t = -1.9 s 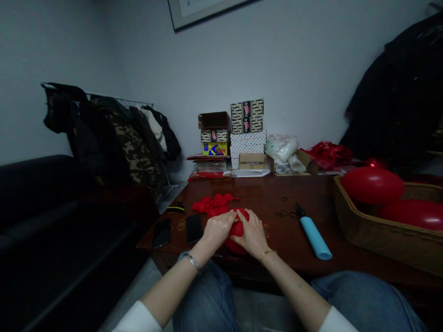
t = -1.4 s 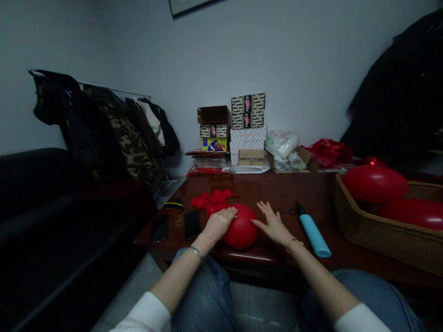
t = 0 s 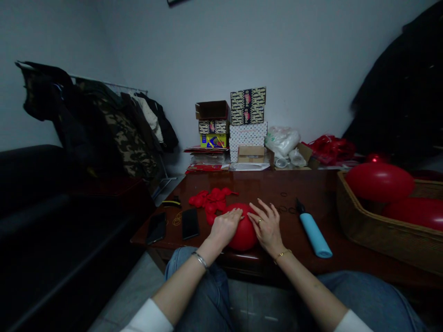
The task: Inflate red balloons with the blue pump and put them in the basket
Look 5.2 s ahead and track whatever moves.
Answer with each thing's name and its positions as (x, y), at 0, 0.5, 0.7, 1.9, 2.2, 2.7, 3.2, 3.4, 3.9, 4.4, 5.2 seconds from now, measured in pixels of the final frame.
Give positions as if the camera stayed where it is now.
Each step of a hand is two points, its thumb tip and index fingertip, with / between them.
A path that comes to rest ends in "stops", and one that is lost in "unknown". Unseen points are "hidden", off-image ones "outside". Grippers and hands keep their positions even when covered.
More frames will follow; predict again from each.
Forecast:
inflated red balloon: (242, 227) (241, 229) (241, 229) (243, 230) (243, 231) (244, 230) (243, 235) (242, 236) (240, 235) (241, 233) (238, 231)
left hand: (241, 219)/(242, 212) (236, 221)/(242, 213) (237, 222)/(242, 215) (241, 227)/(246, 218) (242, 227)/(247, 219) (236, 224)/(242, 216) (233, 224)/(237, 215) (232, 223)/(234, 207) (227, 227)/(233, 215) (227, 230)/(236, 226) (231, 229)/(235, 226)
right hand: (254, 219)/(248, 215) (249, 220)/(242, 215) (250, 222)/(243, 216) (252, 223)/(256, 229) (252, 221)/(255, 227) (249, 224)/(250, 218) (235, 225)/(233, 205) (236, 224)/(232, 209) (235, 224)/(231, 227) (236, 224)/(232, 229) (236, 229)/(232, 234)

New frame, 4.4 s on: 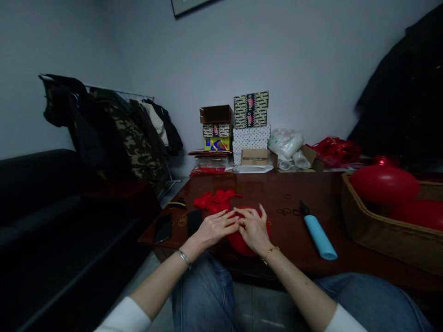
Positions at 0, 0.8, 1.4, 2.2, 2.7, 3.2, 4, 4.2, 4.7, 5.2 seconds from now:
left hand: (232, 230)/(240, 226) (236, 228)/(239, 226) (239, 232)/(245, 230) (235, 239)/(227, 244) (232, 216)/(236, 211) (244, 231)/(245, 216) (243, 226)/(248, 224) (243, 227)/(252, 224) (243, 225)/(251, 224) (240, 220)/(244, 218)
right hand: (240, 224)/(236, 229) (240, 229)/(237, 233) (243, 232)/(240, 237) (241, 231)/(237, 231) (245, 225)/(238, 220) (247, 229)/(239, 225) (255, 221)/(250, 213) (256, 222)/(244, 215) (255, 219)/(250, 222) (251, 226)/(243, 222)

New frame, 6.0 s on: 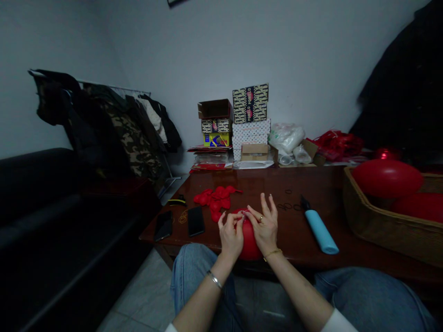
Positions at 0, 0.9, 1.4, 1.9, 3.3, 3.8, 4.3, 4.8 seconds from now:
inflated red balloon: (248, 235) (248, 234) (250, 232) (251, 232) (249, 228) (245, 230) stops
left hand: (240, 220)/(242, 219) (239, 217)/(236, 219) (236, 224)/(241, 218) (235, 223)/(239, 221) (234, 224)/(236, 220) (231, 222)/(233, 218) (239, 227)/(240, 212) (241, 226)/(239, 209)
right hand: (250, 213)/(248, 206) (238, 221)/(237, 221) (241, 222)/(240, 224) (242, 223)/(240, 225) (241, 226)/(238, 226) (242, 225)/(238, 224) stops

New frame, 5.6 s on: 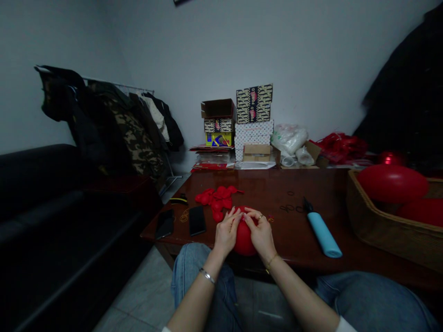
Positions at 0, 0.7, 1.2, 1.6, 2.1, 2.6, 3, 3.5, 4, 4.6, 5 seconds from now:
inflated red balloon: (244, 231) (243, 232) (244, 233) (244, 232) (245, 233) (245, 228) (243, 228) (247, 221) (264, 208) (298, 197) (331, 192)
left hand: (239, 219)/(244, 213) (237, 219)/(242, 212) (237, 220)/(243, 213) (233, 217)/(239, 212) (237, 220)/(243, 214) (240, 225)/(245, 217) (238, 231)/(242, 219) (241, 226)/(247, 215) (258, 217)/(265, 206) (288, 207)/(297, 197) (319, 204)/(329, 194)
right hand: (247, 216)/(245, 219) (242, 220)/(242, 222) (245, 217)/(243, 219) (246, 219)/(248, 210) (239, 243)/(246, 209) unknown

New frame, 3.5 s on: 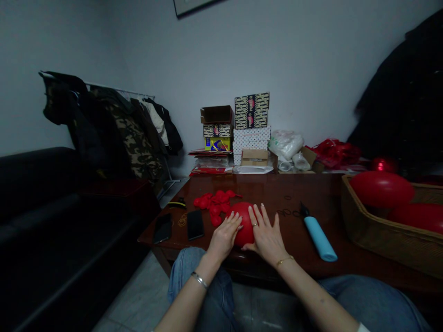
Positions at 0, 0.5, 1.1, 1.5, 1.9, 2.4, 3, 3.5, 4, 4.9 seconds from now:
inflated red balloon: (244, 225) (259, 212) (286, 202) (313, 197) (339, 194) (368, 188) (395, 194) (394, 196) (396, 196) (400, 195)
left hand: (239, 229)/(245, 218) (255, 220)/(262, 210) (284, 211)/(292, 201) (313, 208)/(322, 198) (348, 202)/(356, 192) (377, 198)/(387, 187) (414, 199)/(422, 189) (389, 201)/(394, 192) (385, 206)/(392, 196) (373, 203)/(368, 192)
right hand: (243, 242)/(250, 208) (260, 227)/(269, 200) unknown

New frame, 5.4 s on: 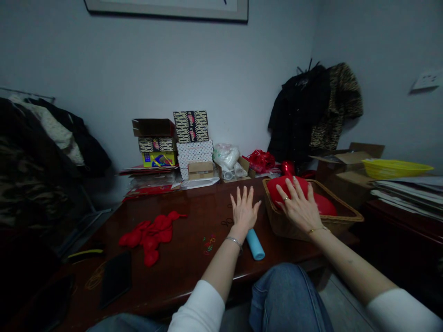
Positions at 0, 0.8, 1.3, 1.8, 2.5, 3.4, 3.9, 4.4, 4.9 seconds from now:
blue balloon pump: (254, 243) (254, 243) (254, 243) (254, 243) hidden (246, 230) (249, 235) (214, 255) (206, 249)
deflated red balloon: hidden hidden hidden (164, 237) (173, 226) (186, 231) (185, 233) stops
left hand: (259, 203)/(254, 188) (205, 225)/(197, 210) (171, 237)/(163, 226) (169, 244)/(169, 237) (167, 212)/(170, 220) (188, 234)/(180, 234) (181, 226)/(183, 228) (184, 231)/(184, 229) (180, 233)/(181, 230)
right hand: (279, 203)/(278, 186) (222, 222)/(222, 205) (205, 232)/(205, 215) (204, 237)/(203, 221) (236, 228)/(236, 216) (246, 237)/(252, 226) (250, 233)/(252, 233) (223, 245)/(231, 233) (213, 257)/(216, 243)

